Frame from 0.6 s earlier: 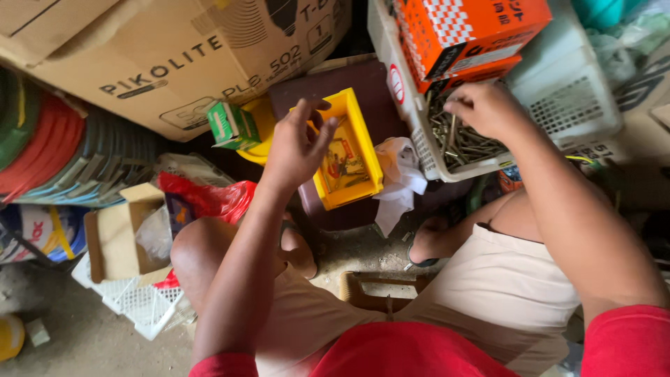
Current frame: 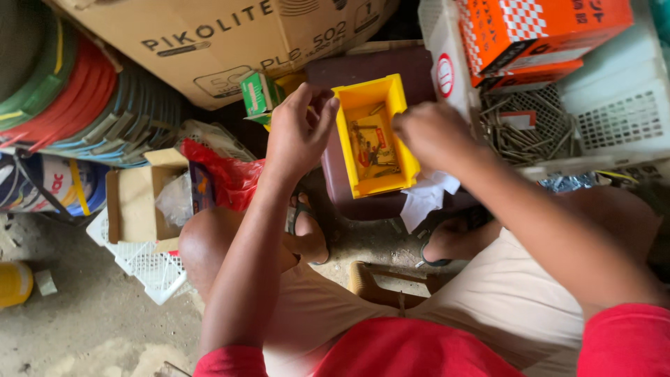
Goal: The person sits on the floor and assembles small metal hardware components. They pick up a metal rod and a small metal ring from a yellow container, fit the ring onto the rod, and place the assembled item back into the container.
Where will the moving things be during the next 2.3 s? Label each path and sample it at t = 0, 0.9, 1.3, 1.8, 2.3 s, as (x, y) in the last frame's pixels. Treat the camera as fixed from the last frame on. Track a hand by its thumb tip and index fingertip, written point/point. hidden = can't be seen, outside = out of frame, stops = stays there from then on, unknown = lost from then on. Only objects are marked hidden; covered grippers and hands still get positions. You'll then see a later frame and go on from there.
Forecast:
small metal rod: hidden hidden hidden (363, 129) (371, 104)
left hand: (334, 102)/(329, 96) (324, 95)/(320, 91) (329, 97)/(325, 94) (330, 102)/(326, 99) (357, 124)/(360, 112)
right hand: (399, 133)/(395, 131) (364, 121)/(358, 127) (374, 144)/(378, 150) (368, 143)/(376, 146) (381, 98)/(382, 98)

